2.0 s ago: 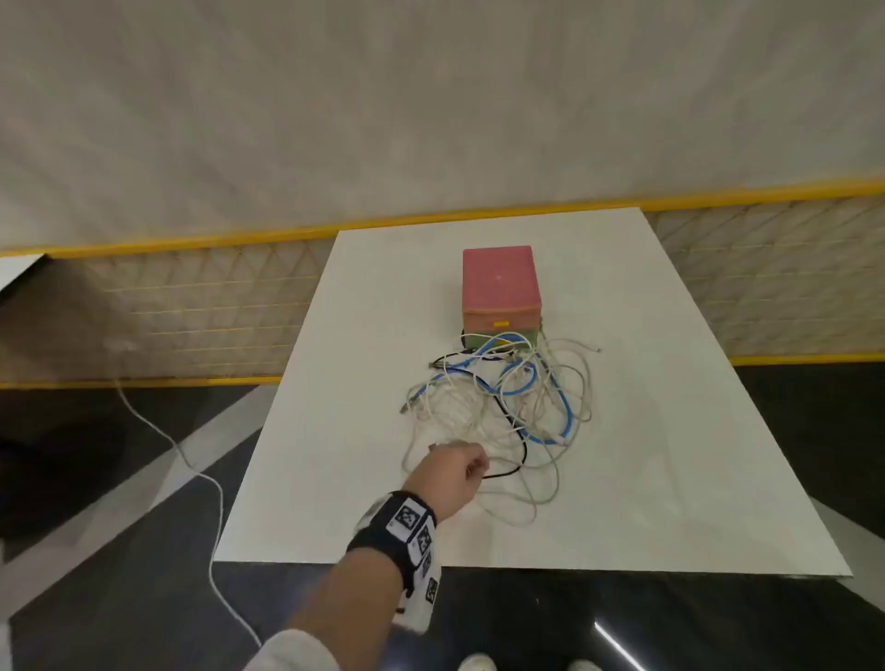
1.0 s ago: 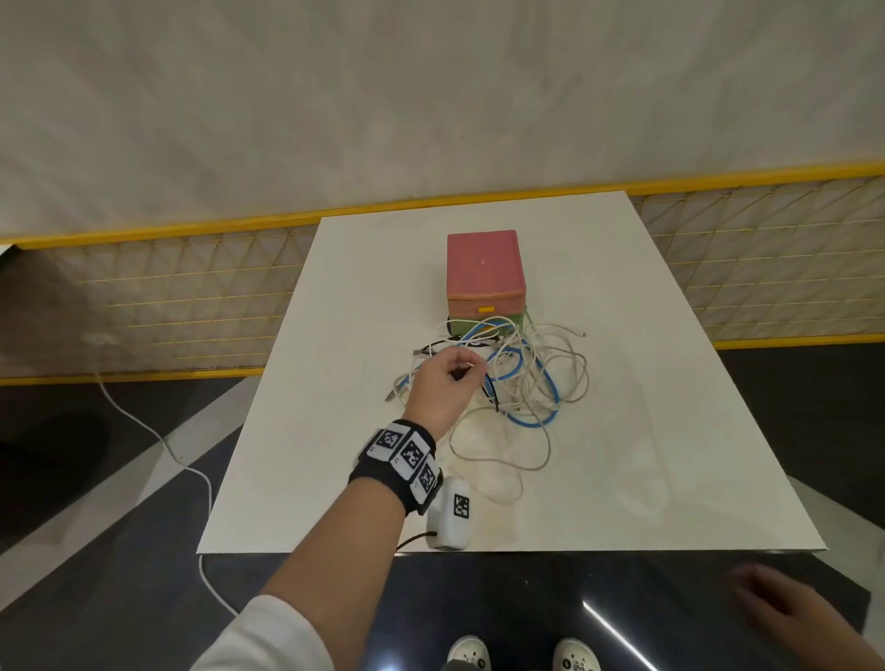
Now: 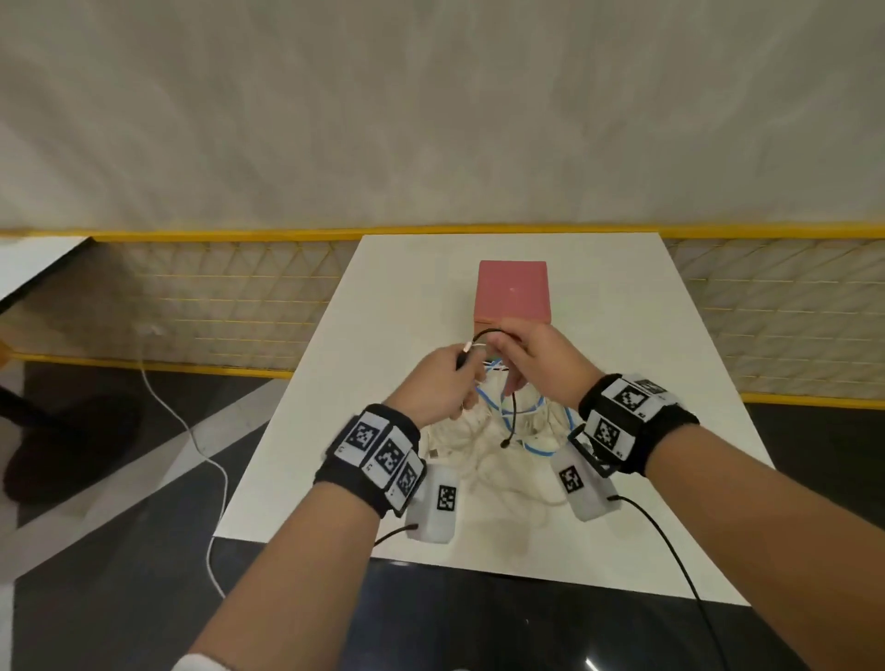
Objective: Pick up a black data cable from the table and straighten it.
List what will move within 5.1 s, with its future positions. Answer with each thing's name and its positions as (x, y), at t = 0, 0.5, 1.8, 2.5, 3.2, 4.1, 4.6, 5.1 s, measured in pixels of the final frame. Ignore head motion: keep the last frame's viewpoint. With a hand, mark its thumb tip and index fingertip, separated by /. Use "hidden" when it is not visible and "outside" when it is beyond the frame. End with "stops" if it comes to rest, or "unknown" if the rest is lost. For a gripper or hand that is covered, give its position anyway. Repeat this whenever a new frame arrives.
black data cable: (509, 362) (443, 354) (387, 465) (397, 557) (446, 475) (361, 498) (403, 494) (405, 500)
white data cable: (456, 440) (456, 440) (420, 430) (455, 396) (471, 344) (482, 335) (486, 305) (491, 312)
left hand: (483, 344)/(483, 370) (388, 322)/(396, 290) (407, 345)/(427, 363) (443, 349)/(450, 356) (421, 212)/(419, 243) (425, 311)/(437, 261) (450, 265)/(440, 284) (480, 296)/(472, 303)
right hand: (494, 332)/(494, 352) (475, 455)/(472, 455) (454, 435)/(453, 436) (486, 333)/(489, 345) (500, 360)/(503, 381) (508, 332)/(509, 345) (515, 332)/(526, 346) (511, 336)/(517, 336)

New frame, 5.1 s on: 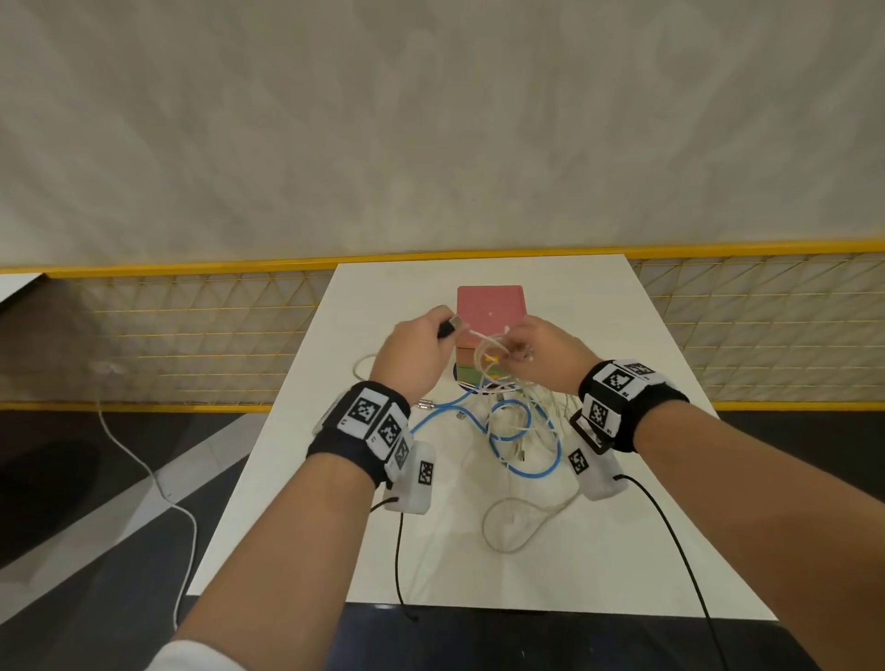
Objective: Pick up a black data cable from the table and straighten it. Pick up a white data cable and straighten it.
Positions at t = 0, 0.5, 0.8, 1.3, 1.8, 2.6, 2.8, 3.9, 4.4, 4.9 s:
black data cable: (398, 540) (395, 529) (395, 524) (392, 524) (417, 496) (391, 510) (384, 526) (406, 507) (394, 520) (459, 593)
white data cable: (484, 343) (481, 320) (470, 328) (483, 323) (445, 293) (459, 330) (459, 352) (404, 504) (414, 552) (485, 628)
left hand: (465, 323)/(456, 331) (433, 295)/(428, 311) (387, 283)/(390, 286) (443, 296)/(441, 301) (376, 231)/(385, 256) (448, 282)/(436, 301) (461, 315)/(449, 326) (432, 340)/(448, 379) (382, 343)/(401, 380) (429, 367)/(429, 424)
right hand: (496, 361)/(502, 361) (503, 359)/(498, 344) (513, 359)/(503, 363) (517, 360)/(517, 360) (509, 353)/(509, 367) (523, 351)/(522, 313) (465, 335)/(461, 322) (409, 532)/(405, 531) (444, 614)/(446, 613) (406, 496)/(403, 520)

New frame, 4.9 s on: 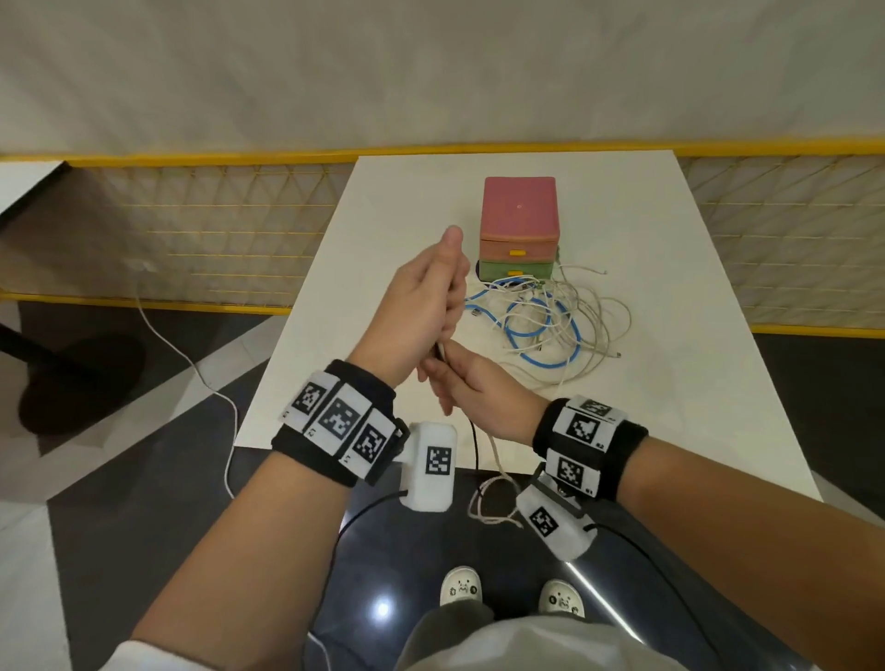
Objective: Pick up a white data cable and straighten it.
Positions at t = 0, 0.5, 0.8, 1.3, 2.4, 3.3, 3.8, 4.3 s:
black data cable: (473, 436) (444, 377) (467, 374) (473, 361) (489, 281) (407, 406) (412, 391) (443, 402)
white data cable: (495, 463) (472, 417) (492, 443) (497, 449) (508, 405) (428, 422) (448, 420) (466, 421)
white data cable: (608, 325) (608, 325) (608, 325) (589, 286) (519, 254) (518, 213) (514, 202) (534, 197)
left hand: (454, 225)/(451, 282) (450, 212)/(436, 262) (516, 247)/(496, 286) (514, 244)/(517, 280) (468, 99)/(465, 163) (516, 195)/(516, 173) (463, 135)/(461, 129) (525, 151)/(496, 101)
right hand: (427, 359)/(423, 378) (557, 426)/(526, 405) (589, 342)/(586, 330) (586, 283)/(586, 256) (524, 278)/(522, 298) (520, 225)/(510, 244) (535, 234)/(532, 256) (537, 209)/(536, 231)

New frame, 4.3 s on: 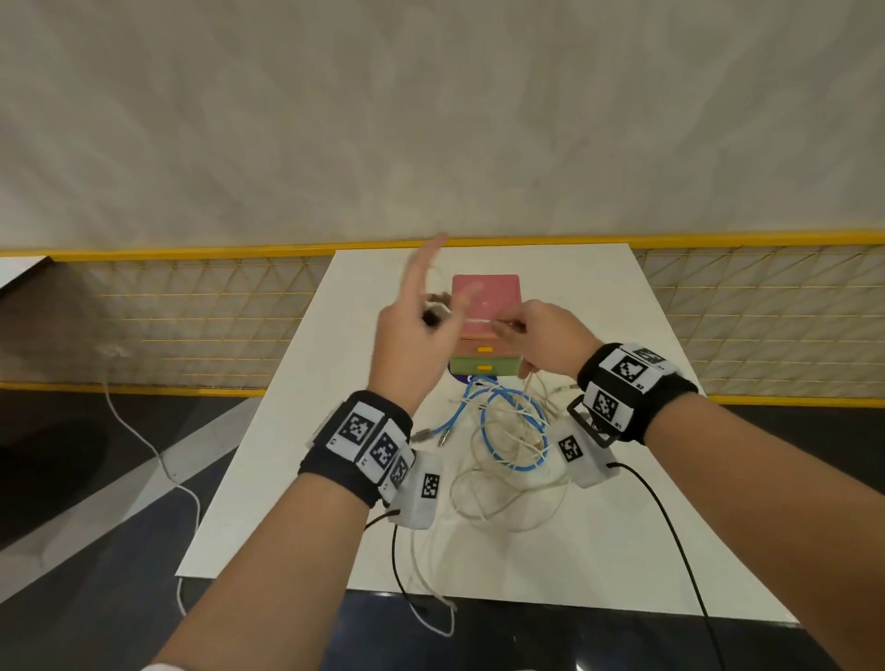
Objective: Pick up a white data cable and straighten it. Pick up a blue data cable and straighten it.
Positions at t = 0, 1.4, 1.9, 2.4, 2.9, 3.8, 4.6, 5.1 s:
black data cable: (394, 546) (374, 520) (377, 540) (382, 567) (342, 556) (429, 574) (370, 500) (365, 495)
white data cable: (419, 570) (406, 560) (395, 613) (411, 640) outside (444, 656) (407, 615) (397, 611)
white data cable: (484, 322) (440, 306) (432, 482) (446, 638) outside (450, 650) (401, 624) (407, 602)
blue data cable: (501, 415) (501, 415) (501, 415) (501, 415) (501, 415) (501, 415) (491, 390) (483, 419)
left hand: (471, 283)/(442, 238) (397, 240)/(393, 269) (494, 413)/(475, 437) (435, 380)/(447, 380) (421, 393)/(432, 394) (383, 341)/(411, 397) (373, 338)/(368, 382) (400, 349)/(390, 374)
right hand: (494, 322)/(494, 341) (512, 364)/(496, 360) (506, 377)/(460, 377) (429, 518)/(393, 485) (495, 551)/(478, 543) (393, 504)/(392, 527) (471, 437)/(454, 443) (462, 377)/(450, 371)

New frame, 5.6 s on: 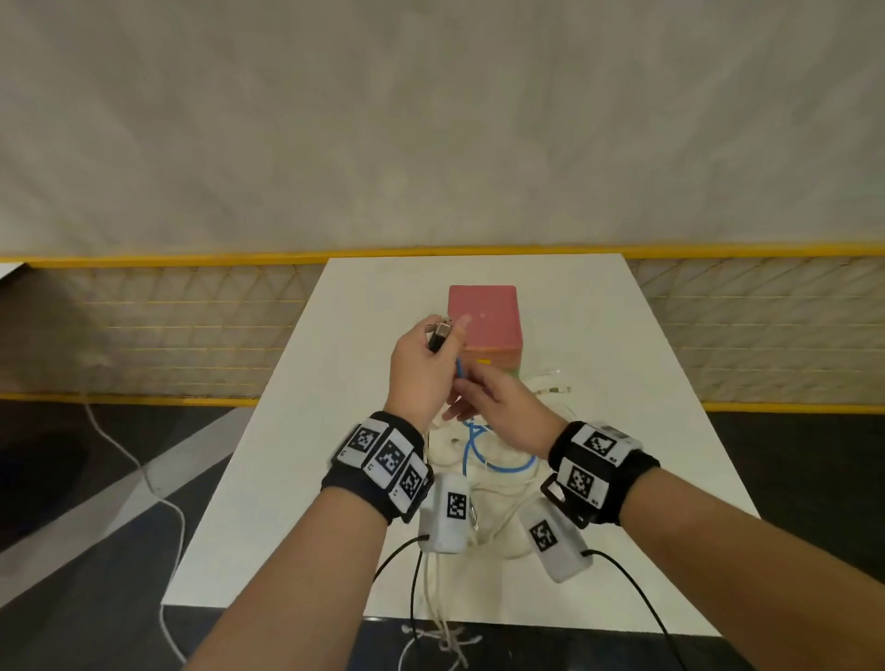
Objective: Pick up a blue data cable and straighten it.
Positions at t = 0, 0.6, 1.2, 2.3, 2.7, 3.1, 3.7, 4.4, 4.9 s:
black data cable: (415, 581) (395, 529) (380, 529) (357, 546) (355, 558) (358, 541) (348, 632) (406, 603) (402, 600)
white data cable: (431, 595) (421, 560) (396, 561) (376, 579) (375, 584) (373, 575) (381, 666) outside outside
white data cable: (441, 609) (432, 586) (405, 594) (397, 622) (388, 620) (392, 622) outside outside outside
blue data cable: (484, 445) (482, 334) (466, 334) (443, 296) (447, 321) (415, 281) (429, 448) (468, 626) (429, 588)
left hand: (463, 317)/(460, 345) (405, 259)/(394, 281) (370, 245)/(381, 264) (363, 288)/(356, 281) (440, 297)/(425, 324) (362, 262)/(365, 291) (435, 364)/(426, 396) (477, 416)/(452, 471) (428, 377)/(400, 436)
right hand: (458, 379)/(452, 386) (490, 341)/(494, 358) (493, 364)/(488, 375) (485, 327)/(474, 333) (468, 334)/(467, 336) (515, 321)/(512, 326) (446, 501)/(460, 501) (381, 561)/(373, 550) (408, 539)/(406, 516)

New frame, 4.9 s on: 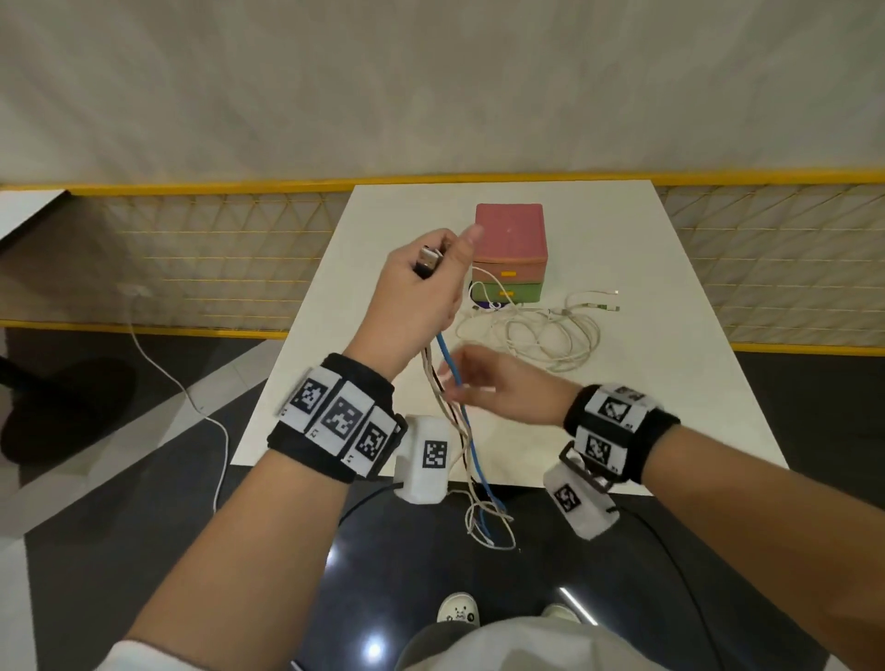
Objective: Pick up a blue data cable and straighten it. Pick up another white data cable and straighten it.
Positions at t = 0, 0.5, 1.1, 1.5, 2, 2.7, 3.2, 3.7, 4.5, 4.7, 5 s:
black data cable: (449, 408) (462, 419) (431, 388) (422, 383) (446, 431) (463, 384) (444, 411) (423, 433) (431, 421) (421, 419) (426, 436)
white data cable: (467, 477) (478, 497) (424, 381) (416, 380) (455, 450) (460, 398) (449, 425) (434, 453) (437, 440) (428, 434) (435, 446)
white data cable: (484, 512) (488, 503) (471, 472) (466, 467) (468, 469) (478, 438) (460, 454) (447, 474) (450, 469) (448, 461) (448, 474)
blue data cable: (466, 422) (472, 441) (445, 380) (436, 377) (468, 341) (469, 369) (453, 402) (437, 423) (442, 411) (429, 411) (441, 422)
off-white data cable: (539, 339) (539, 339) (503, 348) (502, 340) (520, 293) (505, 283) (530, 283) (539, 293) (523, 235) (503, 221) (534, 283)
left hand: (473, 229)/(449, 277) (451, 244)/(448, 303) (437, 258)/(426, 306) (429, 256)/(413, 301) (526, 229)/(517, 217) (430, 128)/(432, 162) (491, 184)/(475, 223) (514, 227)/(505, 230) (494, 195)/(481, 221) (435, 177)/(430, 176) (525, 227)/(505, 244)
right hand: (447, 390)/(444, 376) (430, 373)/(428, 390) (521, 345)/(522, 350) (515, 326)/(513, 327) (519, 222)/(529, 199) (512, 301)/(515, 323) (514, 220)/(512, 237) (504, 238)/(492, 251) (534, 248)/(535, 263) (554, 266)/(550, 283) (528, 239)/(529, 253)

